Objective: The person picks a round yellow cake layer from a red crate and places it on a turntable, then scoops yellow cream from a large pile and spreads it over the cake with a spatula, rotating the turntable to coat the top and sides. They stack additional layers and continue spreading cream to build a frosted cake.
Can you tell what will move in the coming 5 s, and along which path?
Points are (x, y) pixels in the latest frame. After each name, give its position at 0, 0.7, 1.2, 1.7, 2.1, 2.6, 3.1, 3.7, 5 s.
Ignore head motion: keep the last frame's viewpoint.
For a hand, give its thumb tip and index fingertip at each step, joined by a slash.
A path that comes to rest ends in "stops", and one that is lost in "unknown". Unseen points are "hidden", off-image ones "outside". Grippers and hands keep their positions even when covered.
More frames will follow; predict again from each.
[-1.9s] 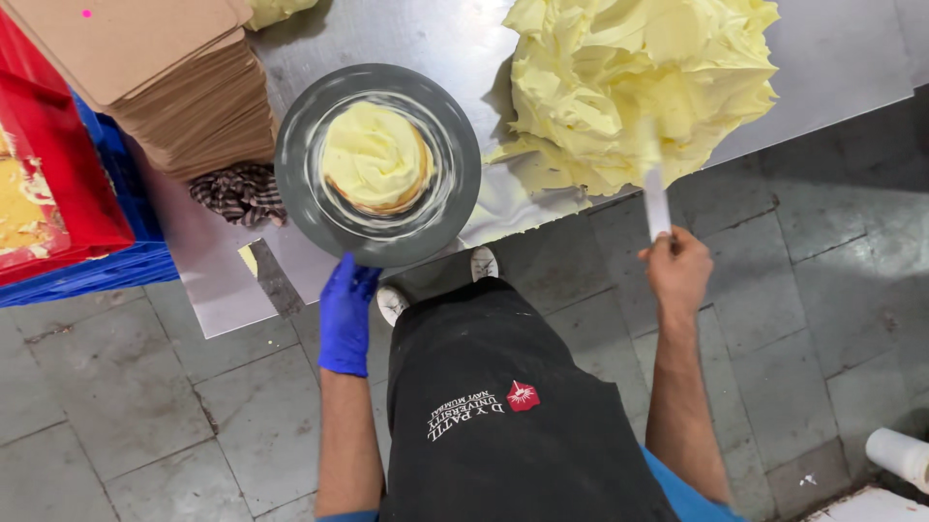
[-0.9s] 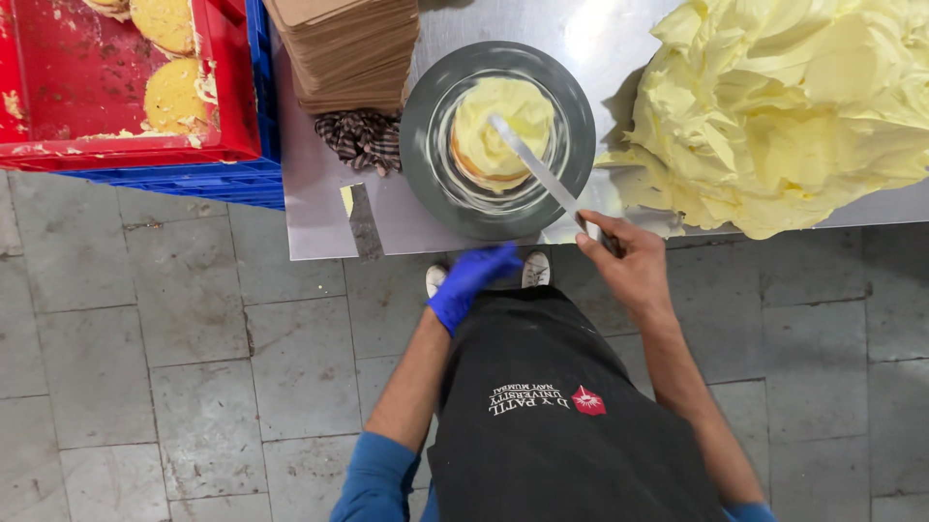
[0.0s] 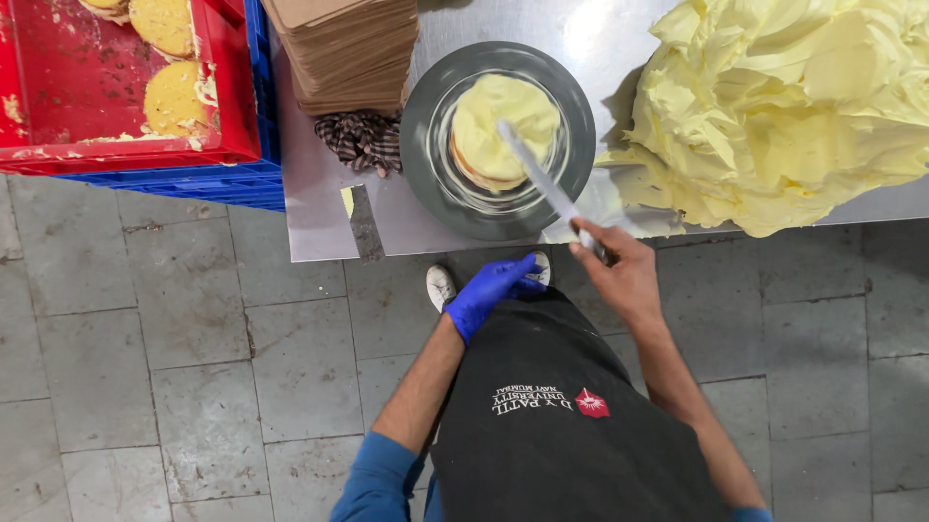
round grey cake turntable: (498, 141) (495, 140) (494, 142) (488, 142) (498, 141) (496, 141) (493, 141) (477, 145) (484, 146)
round cake with yellow frosting: (504, 130) (499, 132) (489, 133) (486, 129) (494, 128) (495, 130) (495, 129) (469, 134) (481, 139)
long metal spatula: (556, 194) (562, 189) (567, 176) (565, 185) (559, 190) (558, 195) (537, 208) (915, 165) (671, 236)
left hand: (515, 249)/(525, 263) (485, 228)/(497, 237) (426, 102)/(419, 115) (663, 256)/(667, 243) (655, 242)/(670, 224) (504, 239)/(525, 237) (592, 292)/(598, 293) (454, 236)/(471, 227) (427, 227)/(444, 218)
right hand: (574, 248)/(580, 218) (593, 235)/(598, 205) (603, 225)/(604, 193) (597, 232)/(590, 198) (590, 242)/(585, 208) (582, 249)/(581, 215) (566, 260)/(563, 226) (897, 198)/(911, 173) (658, 290)/(672, 270)

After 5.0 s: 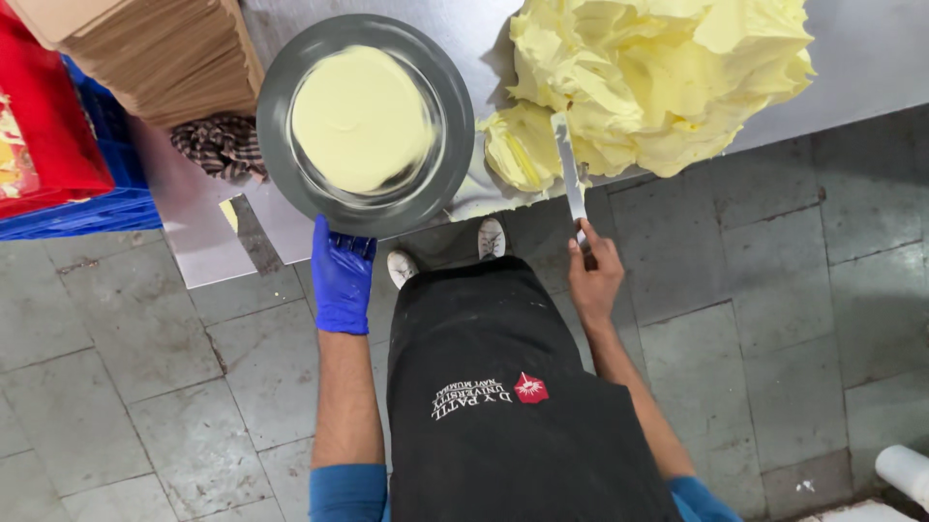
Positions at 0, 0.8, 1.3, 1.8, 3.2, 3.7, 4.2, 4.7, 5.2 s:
round grey cake turntable: (366, 126) (360, 129) (370, 127) (387, 119) (394, 133) (384, 134) (392, 120) (364, 110) (380, 105)
round cake with yellow frosting: (360, 119) (350, 115) (361, 110) (394, 97) (401, 115) (391, 124) (402, 117) (363, 102) (376, 86)
long metal spatula: (573, 188) (608, 217) (534, 223) (542, 159) (319, 138) (337, 147) (470, 178) (542, 195) (571, 194)
left hand: (321, 223)/(342, 209) (408, 204)/(424, 196) (364, 204)/(373, 206) (362, 187)/(367, 190) (370, 170)/(366, 168) (369, 171)/(362, 172) (504, 204)/(515, 205) (439, 175)/(451, 167) (329, 177)/(327, 168)
right hand: (570, 245)/(580, 224) (624, 254)/(624, 239) (554, 244)/(548, 241) (584, 165)/(577, 145) (350, 138)/(344, 128) (372, 149)/(362, 131) unknown

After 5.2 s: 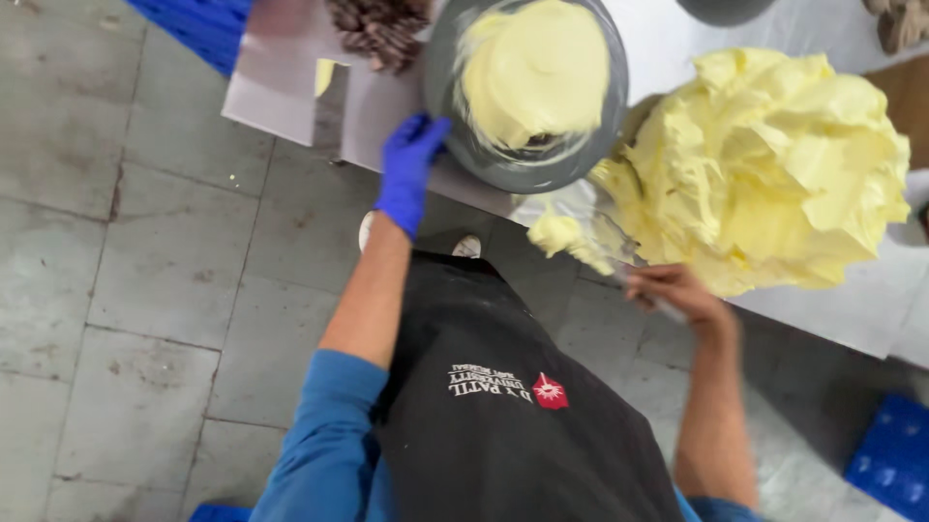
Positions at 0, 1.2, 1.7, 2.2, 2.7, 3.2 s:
round grey cake turntable: (524, 90) (536, 105) (531, 102) (523, 102) (502, 84) (500, 87)
round cake with yellow frosting: (534, 73) (556, 97) (546, 94) (534, 100) (505, 80) (502, 86)
long metal spatula: (617, 268) (529, 53) (547, 92) (575, 209) (589, 267) (589, 257)
left hand: (438, 116)/(430, 106) (495, 142)/(486, 133) (481, 120)/(472, 119) (556, 237)/(552, 248) (517, 180)/(526, 174) (402, 126)/(405, 115)
right hand: (630, 277)/(622, 274) (588, 92)/(579, 73) (595, 98)/(593, 86) unknown

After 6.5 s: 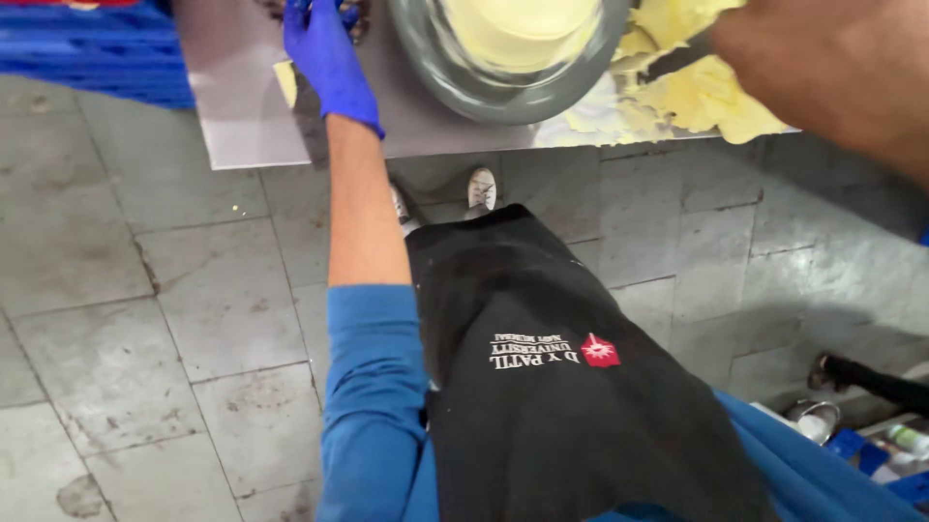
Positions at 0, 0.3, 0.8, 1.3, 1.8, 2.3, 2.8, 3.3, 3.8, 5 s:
round grey cake turntable: (508, 26) (494, 11) (435, 15) (435, 12) (421, 15) (424, 7) (433, 10) (453, 5) (435, 13) (455, 14)
round cake with yellow frosting: (520, 23) (501, 2) (434, 2) outside (416, 1) outside (433, 1) outside outside outside
long metal spatula: hidden (696, 110) (581, 238) (630, 112) (573, 119) (617, 106) (638, 204) (675, 89) (563, 98) (524, 136)
left hand: outside (408, 49)/(419, 47) outside (376, 100)/(385, 75) (524, 186)/(527, 199) (429, 153)/(447, 157) outside (407, 99)/(431, 67) (544, 197)/(547, 202) (501, 179)/(513, 185)
right hand: (754, 59)/(750, 43) (694, 137)/(702, 104) (582, 264)/(590, 236) (629, 156)/(623, 153) (596, 150)/(592, 139) (629, 148)/(630, 133) (637, 251)/(649, 226) (673, 127)/(664, 99) (577, 137)/(560, 106) (528, 173)/(523, 125)

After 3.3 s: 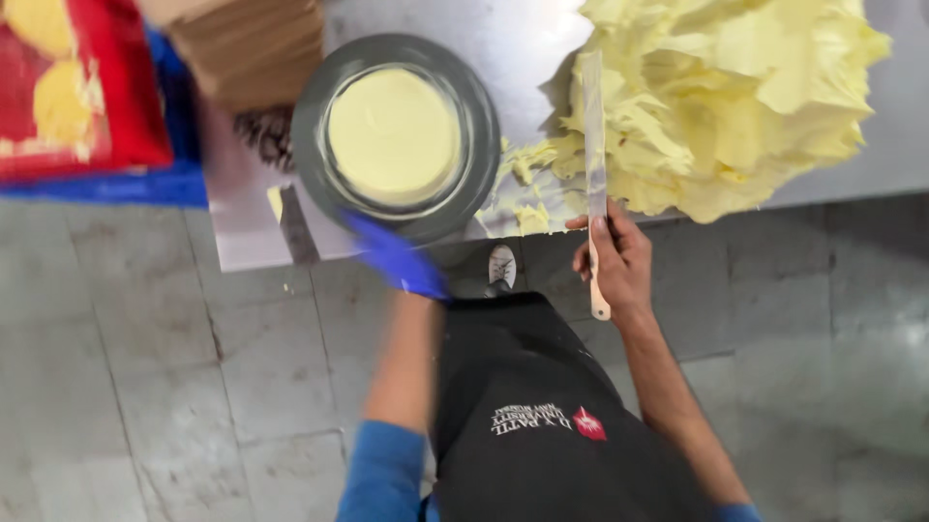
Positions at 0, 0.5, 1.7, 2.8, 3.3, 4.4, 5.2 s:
long metal spatula: (595, 186) (492, 201) (460, 235) (604, 223) (644, 245) (412, 233) (386, 268)
left hand: (359, 213)/(387, 183) (519, 281)/(525, 285) (464, 268)/(479, 273) (354, 212)/(371, 213) (323, 92)/(326, 111) (427, 239)/(403, 216) (393, 283)/(369, 266)
right hand: (597, 220)/(590, 193) (507, 234)/(494, 207) (466, 266)/(460, 225) (597, 267)/(607, 231) (640, 291)/(643, 268) (425, 252)/(416, 201) (406, 288)/(381, 244)

